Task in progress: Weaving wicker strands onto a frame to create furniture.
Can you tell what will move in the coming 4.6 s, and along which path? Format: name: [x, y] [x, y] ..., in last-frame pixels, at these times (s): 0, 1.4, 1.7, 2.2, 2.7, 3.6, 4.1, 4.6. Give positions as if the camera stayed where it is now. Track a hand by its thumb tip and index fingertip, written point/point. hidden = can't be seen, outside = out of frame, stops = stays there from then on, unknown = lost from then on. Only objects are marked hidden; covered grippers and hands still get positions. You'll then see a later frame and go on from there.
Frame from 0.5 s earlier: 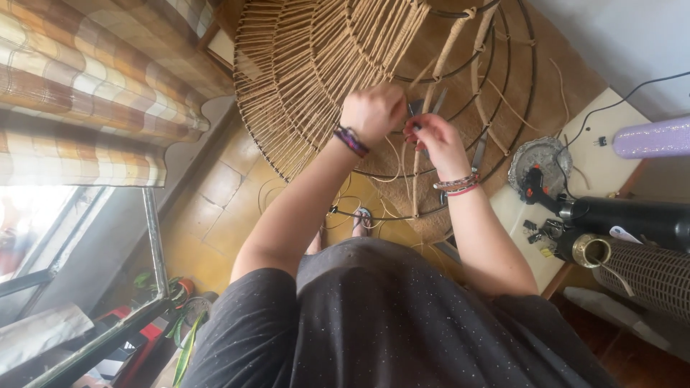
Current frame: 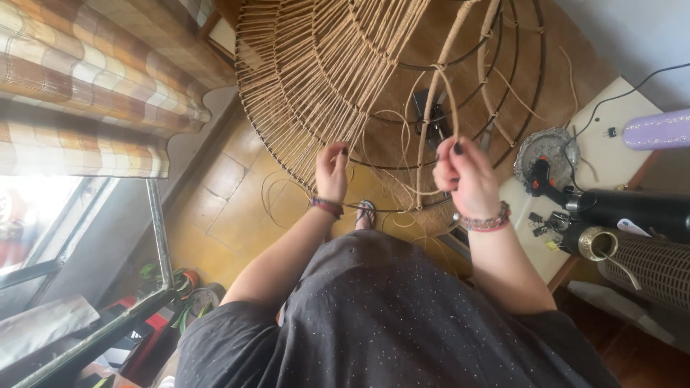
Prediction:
long loose tan wicker strand: [448, 92] [404, 164] [392, 175] [378, 166] [390, 166] [375, 183] [393, 175] [369, 182]
left hand: [343, 151]/[347, 143] [395, 182]/[404, 195] [364, 209]/[377, 196] [347, 162]/[377, 161] [344, 234]/[352, 242] [360, 197]/[360, 217] [353, 233]/[357, 231] [369, 192]/[389, 202]
right hand: [458, 145]/[442, 152] [387, 212]/[379, 210] [383, 207]/[370, 212] [352, 232]/[345, 228] [396, 189]/[372, 176] [373, 232]/[360, 218] [391, 202]/[373, 200] [360, 239]/[358, 235]

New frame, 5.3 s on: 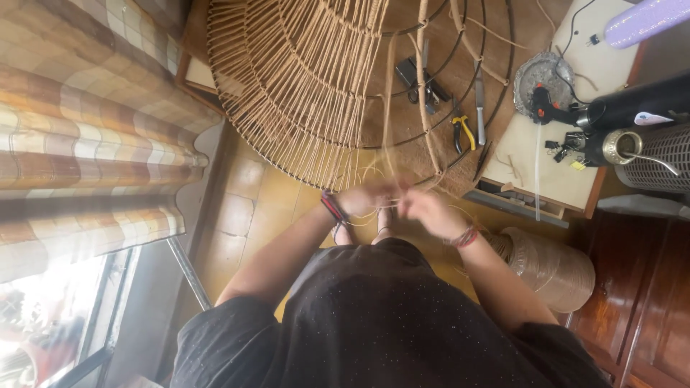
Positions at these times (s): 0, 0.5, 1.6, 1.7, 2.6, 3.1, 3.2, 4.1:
long loose tan wicker strand: [388, 172] [377, 162] [393, 172] [422, 197] [385, 182] [448, 215] [446, 219] [431, 180]
left hand: [386, 205]/[403, 181] [380, 170]/[401, 170] [398, 173]/[414, 161] [412, 216]/[421, 210] [382, 224]/[385, 222] [373, 237]/[380, 228] [365, 230]/[374, 217] [432, 252]/[429, 249]
right hand: [412, 205]/[402, 199] [404, 219]/[396, 217] [405, 242]/[401, 238] [415, 227]/[398, 210] [397, 188]/[384, 191] [462, 163]/[447, 169] [454, 178]/[442, 185] [448, 203]/[428, 206]

